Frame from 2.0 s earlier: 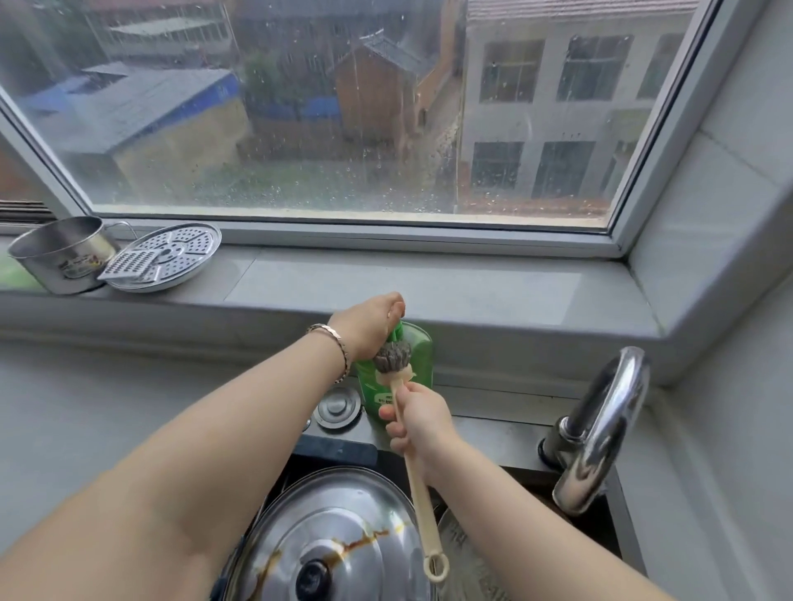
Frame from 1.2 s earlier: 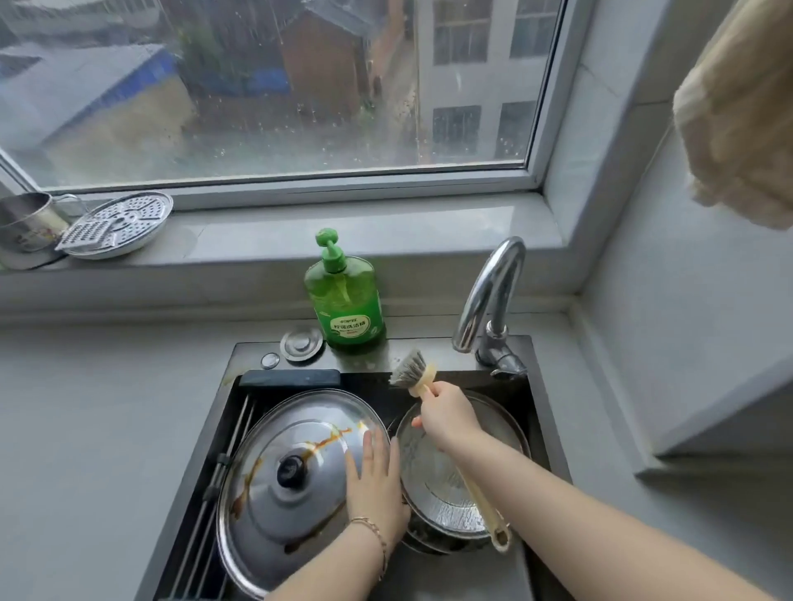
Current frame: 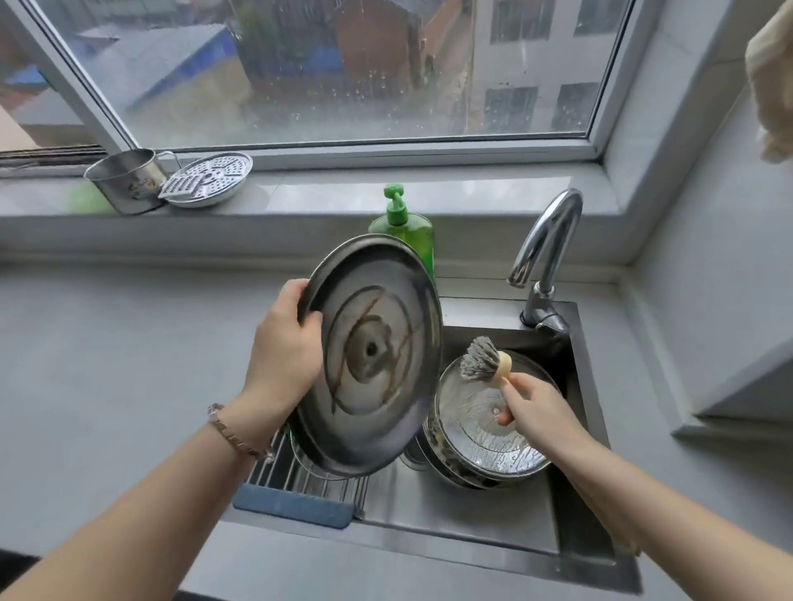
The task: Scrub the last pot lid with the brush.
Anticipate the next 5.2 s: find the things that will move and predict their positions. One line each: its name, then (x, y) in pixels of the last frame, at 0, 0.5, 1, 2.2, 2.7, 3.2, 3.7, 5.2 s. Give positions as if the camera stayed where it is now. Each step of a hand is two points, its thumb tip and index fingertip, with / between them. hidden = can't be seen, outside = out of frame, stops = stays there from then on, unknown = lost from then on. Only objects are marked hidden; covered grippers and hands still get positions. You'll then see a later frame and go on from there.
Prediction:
steel pot lid with black knob: (369, 354) (494, 449) (518, 456) (488, 443) (464, 435) (474, 439) (467, 431) (477, 439)
long-handled beige dish brush: (492, 363) (507, 416) (496, 382) (453, 349) (476, 324) (513, 325) (548, 356) (448, 372)
left hand: (314, 309)/(325, 289) (413, 462)/(433, 453) (445, 479)/(461, 440) (430, 456)/(445, 397) (418, 444)/(438, 381) (415, 457)/(428, 395) (414, 449)/(420, 383) (406, 460)/(409, 439)
right hand: (500, 376)/(489, 395) (532, 436)/(505, 413) (511, 408)/(490, 380) (475, 375)/(453, 347) (484, 353)/(469, 326) (519, 346)/(514, 321) (553, 375)/(553, 353) (474, 397)/(447, 371)

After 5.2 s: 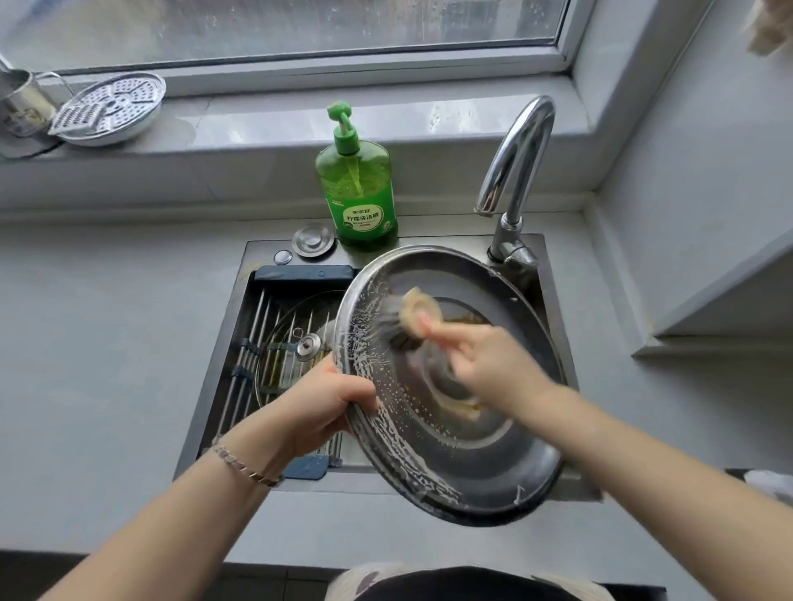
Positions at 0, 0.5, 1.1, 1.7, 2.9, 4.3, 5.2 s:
steel pot lid with black knob: (449, 384) (466, 388) (462, 405) (456, 385) (447, 379) (433, 362) (402, 373)
long-handled beige dish brush: (415, 316) (402, 332) (419, 299) (487, 259) (479, 325) (473, 348) (485, 431)
left hand: (376, 412)/(377, 390) (385, 410)/(403, 375) (396, 420)/(405, 379) (390, 412)/(406, 345) (388, 416)/(393, 344) (378, 399)/(366, 331) (336, 393)/(339, 323)
right hand: (444, 340)/(414, 314) (433, 369)/(397, 340) (440, 330)/(412, 301) (493, 283)/(483, 256) (492, 353)/(473, 324) (496, 371)/(468, 349) (495, 444)/(469, 438)

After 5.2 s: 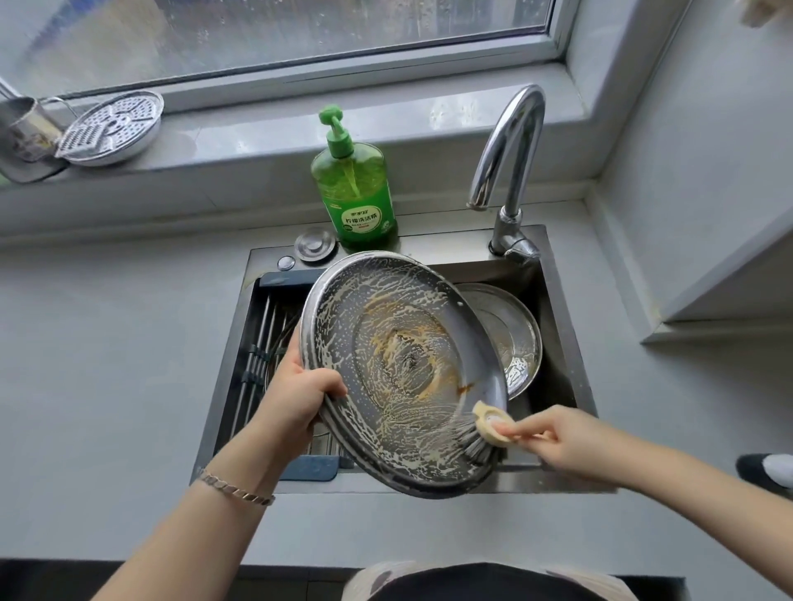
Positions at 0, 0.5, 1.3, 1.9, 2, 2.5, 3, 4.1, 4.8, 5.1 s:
steel pot lid with black knob: (404, 372) (388, 353) (387, 310) (378, 297) (386, 304) (396, 317) (407, 331) (405, 339) (383, 324) (390, 332)
long-handled beige dish brush: (489, 426) (569, 363) (519, 331) (474, 352) (432, 384) (469, 356) (450, 355) (505, 361) (490, 369) (509, 365)
left hand: (339, 394)/(339, 326) (323, 380)/(326, 340) (420, 385)/(430, 381) (390, 400)/(404, 383) (392, 404)/(408, 384) (399, 415)/(404, 393) (396, 428)/(403, 402) (381, 439)/(389, 414) (392, 398)/(399, 390) (392, 408)/(403, 392)
right hand: (500, 438)/(473, 433) (535, 376)/(547, 368) (468, 347)/(467, 351) (488, 368)/(461, 349) (452, 400)/(423, 380) (480, 368)/(458, 354) (466, 364)/(441, 348) (525, 372)/(493, 354) (503, 386)/(476, 363) (528, 388)/(504, 358)

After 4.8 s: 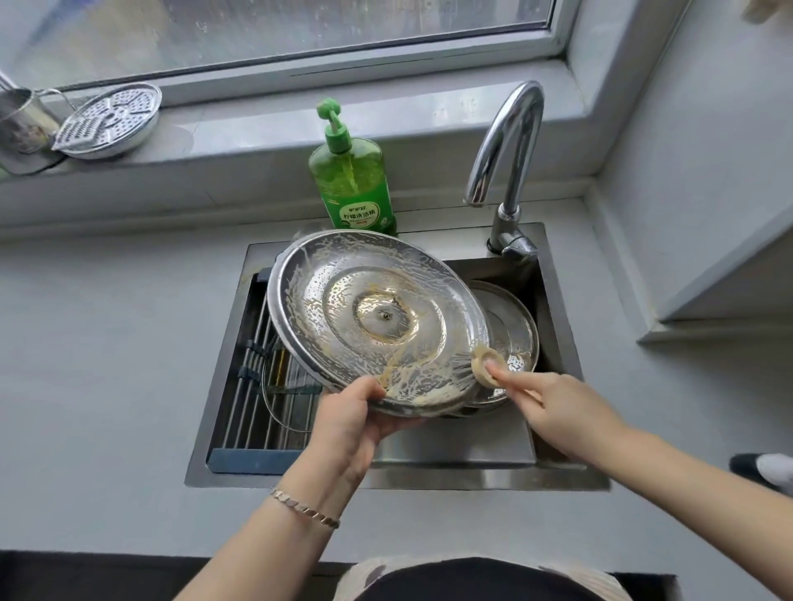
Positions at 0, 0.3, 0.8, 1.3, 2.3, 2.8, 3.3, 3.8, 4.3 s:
steel pot lid with black knob: (379, 321) (386, 328) (436, 366) (478, 382) (436, 370) (435, 350) (439, 347) (430, 310) (426, 330)
long-handled beige dish brush: (486, 367) (505, 363) (495, 359) (499, 290) (454, 317) (448, 272) (470, 264) (441, 292) (438, 310)
left hand: (387, 395)/(394, 387) (386, 405)/(398, 389) (413, 385)/(440, 383) (460, 352)/(446, 324) (426, 282)/(434, 326) (417, 299)/(401, 346) (425, 295)/(406, 348) (404, 259)/(404, 318) (383, 267)/(387, 329)
right hand: (498, 384)/(471, 361) (523, 386)/(500, 356) (506, 420)/(513, 395) (521, 321)/(516, 313) (427, 325)/(436, 257) (440, 269)/(444, 238) (468, 242)/(471, 222) (432, 300)/(433, 265) (436, 308)/(439, 278)

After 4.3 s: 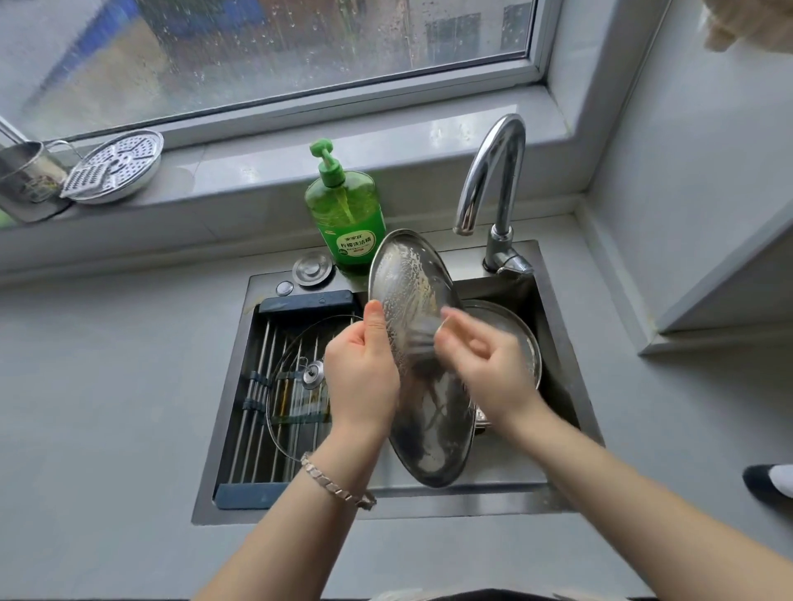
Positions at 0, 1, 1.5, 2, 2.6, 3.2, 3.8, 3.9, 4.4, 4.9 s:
steel pot lid with black knob: (421, 359) (405, 351) (391, 375) (400, 384) (404, 394) (393, 392) (421, 421) (421, 417) (391, 399) (394, 392)
long-handled beige dish brush: (434, 337) (398, 411) (416, 450) (443, 362) (430, 377) (497, 329) (463, 334) (466, 331) (430, 379) (428, 388)
left hand: (377, 300)/(383, 361) (321, 310)/(341, 358) (305, 356)/(343, 393) (311, 354)/(334, 389) (340, 368)/(362, 377) (312, 351)/(322, 370) (331, 355)/(345, 364) (334, 358)/(352, 365) (321, 385)/(375, 382) (331, 373)/(385, 373)
right hand: (431, 336)/(433, 305) (387, 430)/(380, 365) (415, 475)/(383, 411) (440, 357)/(436, 323) (422, 363)/(418, 354) (458, 343)/(477, 338) (417, 367)/(449, 340) (419, 364)/(453, 339) (412, 389)/(417, 373) (408, 394)/(415, 375)

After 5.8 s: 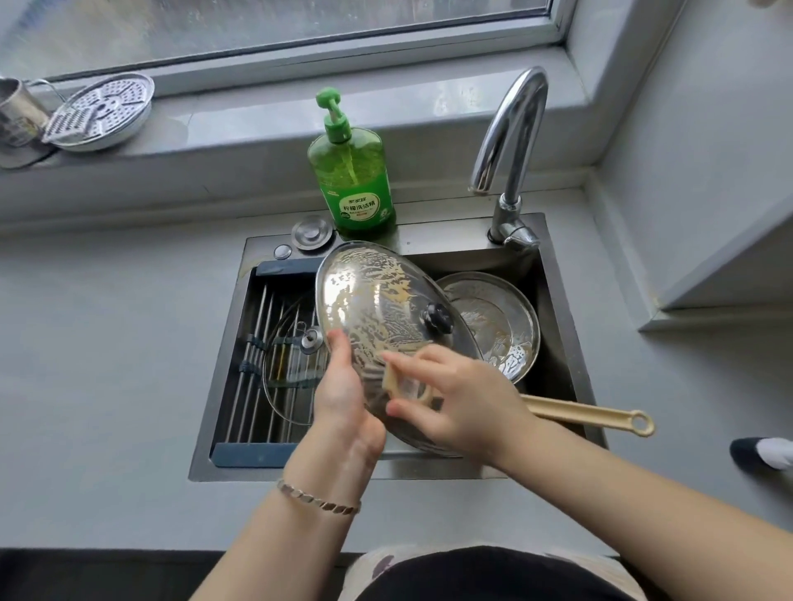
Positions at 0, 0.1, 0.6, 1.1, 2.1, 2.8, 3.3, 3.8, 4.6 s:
steel pot lid with black knob: (399, 341) (404, 339) (392, 335) (366, 320) (381, 321) (416, 390) (422, 394) (412, 337) (399, 321)
long-handled beige dish brush: (401, 379) (390, 378) (412, 389) (471, 367) (486, 341) (474, 318) (480, 317) (479, 277) (457, 333)
left hand: (338, 321)/(390, 329) (335, 316)/(385, 322) (319, 319)/(363, 319) (295, 318)/(326, 312) (307, 313)/(346, 308) (334, 312)/(362, 335) (366, 282)/(373, 313) (358, 312)/(379, 316) (330, 312)/(378, 311)
right hand: (387, 404)/(371, 348) (378, 400)/(365, 345) (394, 412)/(386, 352) (453, 371)/(454, 330) (480, 340)/(482, 326) (430, 359)/(456, 315) (437, 363)/(463, 306) (434, 309)/(470, 277) (443, 326)/(444, 324)

